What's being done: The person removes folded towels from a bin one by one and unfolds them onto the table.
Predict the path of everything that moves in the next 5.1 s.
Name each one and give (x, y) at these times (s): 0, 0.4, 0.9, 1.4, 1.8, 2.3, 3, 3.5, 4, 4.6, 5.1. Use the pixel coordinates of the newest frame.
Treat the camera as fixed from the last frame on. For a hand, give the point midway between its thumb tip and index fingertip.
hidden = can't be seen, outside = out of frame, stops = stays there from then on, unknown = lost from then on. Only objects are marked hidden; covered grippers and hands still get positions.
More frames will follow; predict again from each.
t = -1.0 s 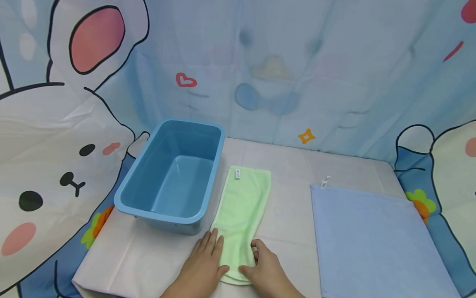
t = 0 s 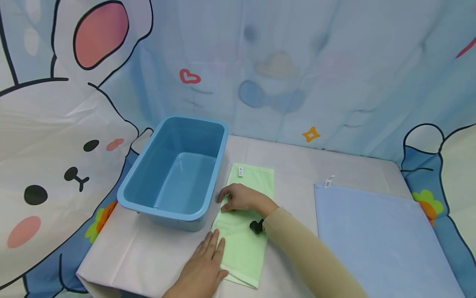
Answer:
light green towel: (242, 225) (243, 225) (244, 225) (245, 223) (247, 224) (255, 223) (264, 226) stops
right hand: (234, 204) (235, 204) (250, 199) (267, 195) (283, 198) (301, 206) (320, 220) (324, 224) (322, 218) (294, 179) (296, 178)

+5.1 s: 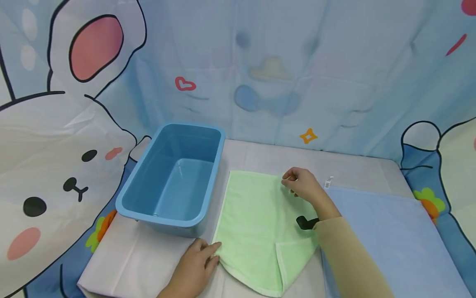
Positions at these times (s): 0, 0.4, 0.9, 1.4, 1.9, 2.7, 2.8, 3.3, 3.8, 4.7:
left hand: (235, 249) (234, 250) (227, 250) (219, 250) (218, 251) (256, 225) (259, 217) (263, 197) (264, 191) (259, 179)
right hand: (294, 180) (308, 182) (311, 180) (310, 179) (312, 177) (290, 215) (288, 220) (290, 238) (311, 259) (312, 266)

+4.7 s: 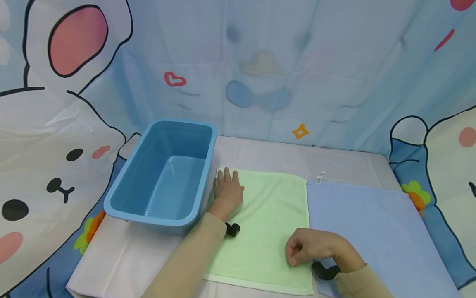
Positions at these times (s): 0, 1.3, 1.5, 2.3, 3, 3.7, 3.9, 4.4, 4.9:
left hand: (252, 176) (245, 166) (248, 168) (275, 209) (271, 212) (271, 202) unknown
right hand: (304, 260) (303, 258) (302, 258) (277, 221) (271, 221) (278, 210) (278, 207) (281, 197) (283, 189)

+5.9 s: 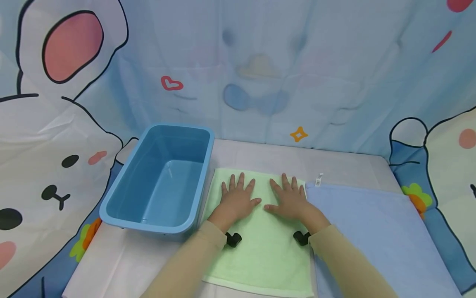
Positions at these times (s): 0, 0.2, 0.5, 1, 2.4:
left hand: (270, 188) (274, 202) (272, 215) (265, 224) unknown
right hand: (280, 191) (274, 203) (272, 216) (275, 229) unknown

